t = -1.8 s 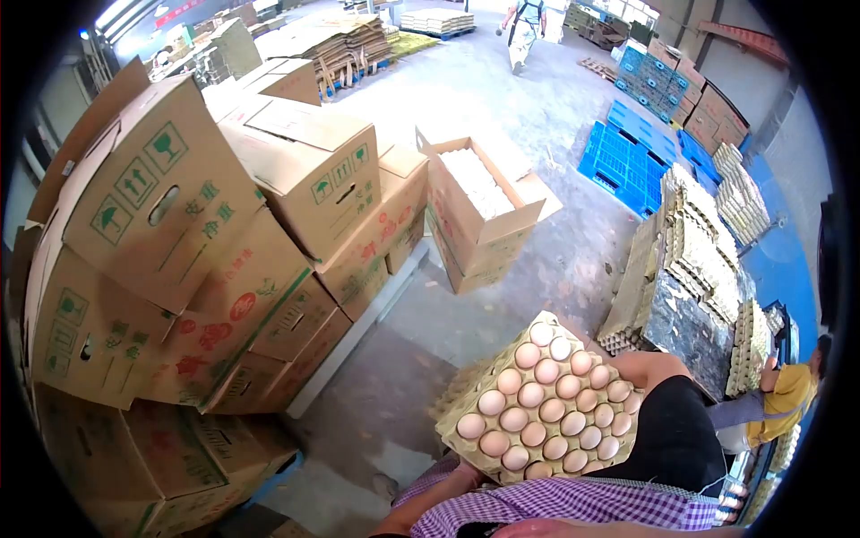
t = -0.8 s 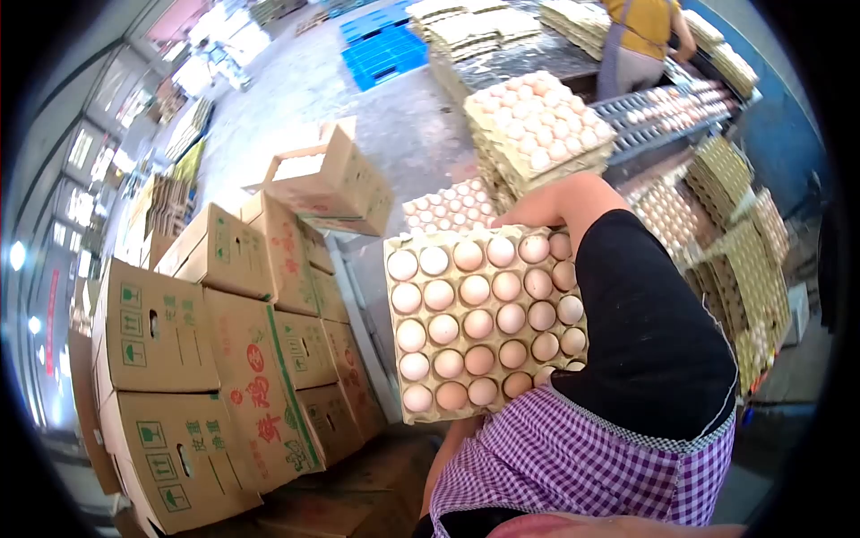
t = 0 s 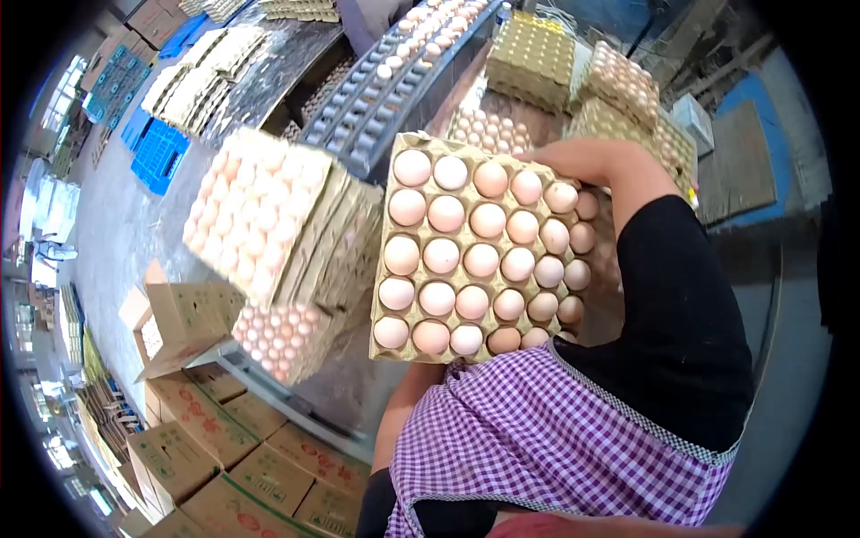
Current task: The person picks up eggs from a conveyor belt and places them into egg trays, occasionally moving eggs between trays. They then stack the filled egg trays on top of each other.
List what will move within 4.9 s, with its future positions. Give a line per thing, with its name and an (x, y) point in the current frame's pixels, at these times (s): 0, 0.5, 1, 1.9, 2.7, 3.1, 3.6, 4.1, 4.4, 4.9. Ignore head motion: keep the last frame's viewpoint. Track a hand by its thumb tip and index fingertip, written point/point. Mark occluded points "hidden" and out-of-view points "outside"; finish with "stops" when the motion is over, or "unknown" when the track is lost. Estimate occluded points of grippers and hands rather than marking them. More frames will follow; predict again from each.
stack of filled egg trays: (481, 253) (511, 155) (511, 158) (497, 126) stops
white egg: hidden hidden hidden (495, 50) (475, 41) (476, 56) (471, 44) (358, 101) stops
pale pink egg: hidden hidden hidden (548, 76) (559, 59) (562, 94) (563, 73) (369, 91) (373, 84) (380, 89)
left hand: (427, 281)/(436, 269) (455, 171)/(462, 169) (449, 198)/(455, 197) (495, 38)/(486, 21) (480, 50)/(484, 40) (481, 62)/(466, 49) (467, 52)/(459, 41) (362, 106)/(347, 107) (354, 119)/(344, 116) (480, 66)/(469, 46)
right hand: (524, 161)/(529, 175) (544, 112)/(550, 126) (530, 120)/(536, 130) (542, 46)/(539, 49) (558, 55)/(563, 50) (566, 99)/(569, 88) (569, 79)/(567, 66) (371, 91)/(371, 81) (379, 84)/(383, 76) (559, 69)/(565, 61)

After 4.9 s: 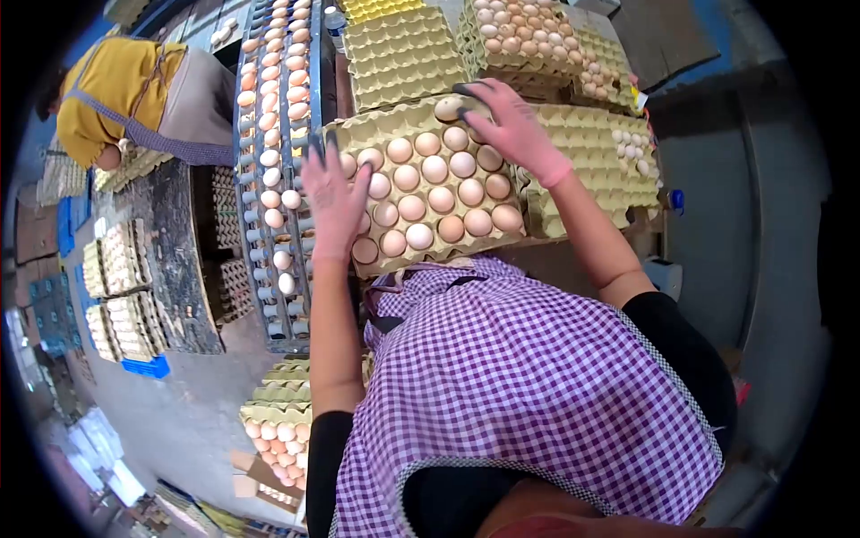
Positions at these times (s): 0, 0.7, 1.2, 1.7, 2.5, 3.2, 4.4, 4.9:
speckled cream egg: (450, 108) (449, 112) (492, 54) (571, 4) hidden hidden hidden hidden
beige egg: (370, 160) (370, 160) hidden hidden (338, 138) (402, 147) hidden hidden
light brown egg: (481, 132) (481, 132) (481, 132) (481, 132) (482, 129) (480, 100) hidden hidden
pinkish egg: hidden hidden hidden hidden hidden hidden (419, 153) (460, 130)
off-white egg: hidden hidden hidden hidden (462, 160) (462, 160) (464, 133) (509, 128)
left hand: (362, 167)/(327, 145) (379, 156)/(352, 141) (379, 166)/(365, 147) (374, 166)/(357, 143) (349, 144)/(332, 132) (406, 141)/(394, 122) (448, 170)/(445, 150) (506, 142)/(479, 113)
right hand: (467, 115)/(465, 88) (451, 136)/(469, 106) (495, 57)/(495, 52) (571, 6)/outside (481, 138)/(475, 114) (488, 79)/(470, 85) (476, 157)/(470, 138) (542, 146)/(541, 117)

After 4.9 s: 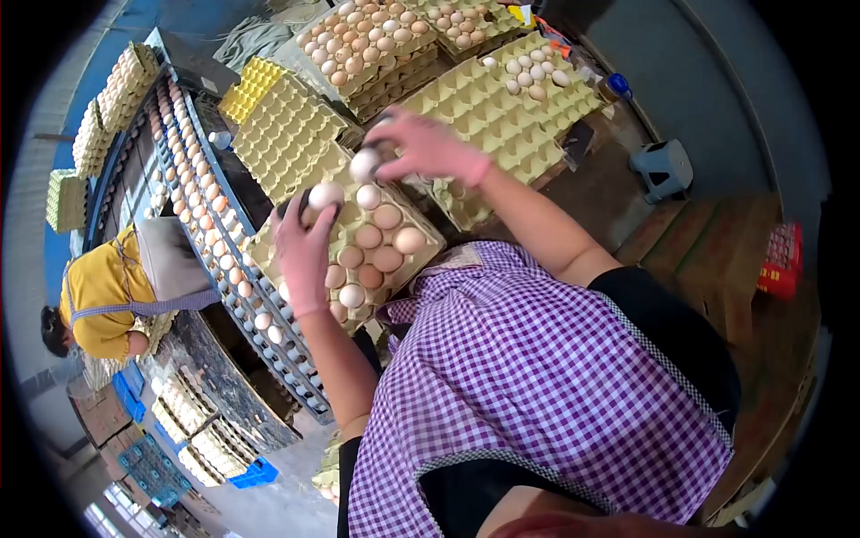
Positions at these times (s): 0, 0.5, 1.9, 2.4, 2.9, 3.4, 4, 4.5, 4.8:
pinkish egg: (327, 198) (421, 132) stops
off-white egg: (365, 164) (439, 119) stops
pale egg: hidden hidden (321, 256) (309, 330) hidden hidden hidden hidden hidden
tan egg: (410, 239) (410, 239) (410, 239) (401, 238) (372, 273) hidden hidden hidden hidden
pinkish brown egg: hidden hidden (362, 244) (362, 244) (327, 277) (295, 280) hidden hidden hidden
peach egg: hidden hidden hidden hidden hidden (286, 311) (282, 305) (273, 343) (277, 332)
left hand: (339, 203)/(312, 189) (418, 129)/(400, 109) (309, 263)/(309, 242) (299, 312)/(297, 296) (283, 341)/(273, 335) (282, 348)/(274, 340) (277, 308)/(272, 295) (257, 358)/(276, 336) (279, 336)/(286, 325)
right hand: (381, 174)/(370, 144) (467, 93)/(461, 78) (393, 221)/(378, 206) (389, 244)/(378, 235) (335, 275)/(317, 262) (309, 286)/(285, 271) (321, 286)/(298, 280) (341, 324)/(322, 321) (349, 319)/(328, 310)

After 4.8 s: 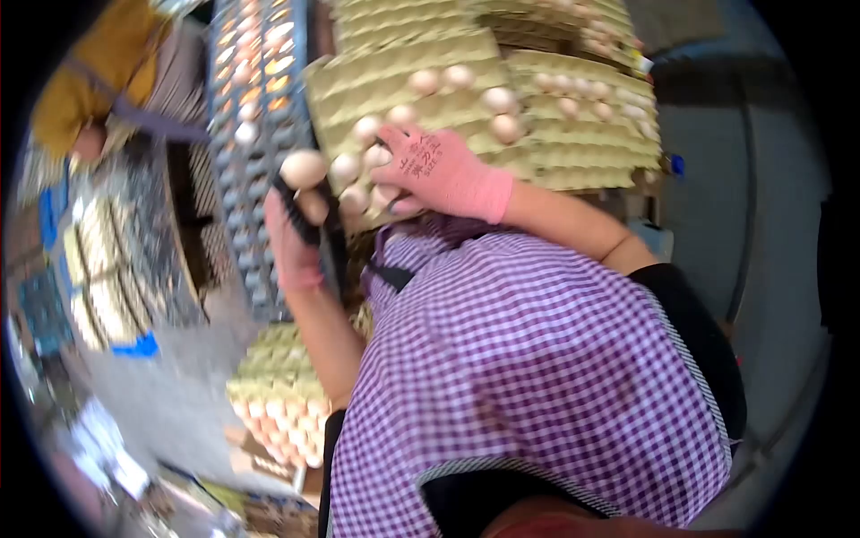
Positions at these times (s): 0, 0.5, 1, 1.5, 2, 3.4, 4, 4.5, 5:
peach egg: (304, 168) (570, 124) (563, 126) hidden hidden hidden hidden hidden hidden
brown egg: (312, 206) (572, 126) (572, 126) hidden hidden hidden hidden hidden hidden
light peach egg: (425, 82) (425, 82) (425, 82) (425, 82) (391, 77) hidden hidden hidden hidden
cream egg: hidden hidden hidden (435, 140) (435, 140) (435, 140) (435, 140) (434, 135) (396, 151)
pinkish white egg: hidden hidden hidden hidden hidden hidden hidden (335, 168) (299, 182)
left hand: (309, 172)/(317, 166) (580, 139)/(564, 124) (524, 172)/(503, 146) (405, 120)/(387, 110) (392, 77)/(397, 63) (272, 164)/(243, 162) (397, 152)/(384, 137) (343, 178)/(326, 149) (296, 197)/(281, 179)
right hand: (404, 201)/(386, 177) (600, 133)/(609, 116) (594, 128)/(602, 109) (500, 98)/(487, 74) (461, 94)/(456, 58) (291, 96)/(273, 62) (478, 159)/(470, 129) (454, 142)/(446, 117) (405, 169)/(386, 125)

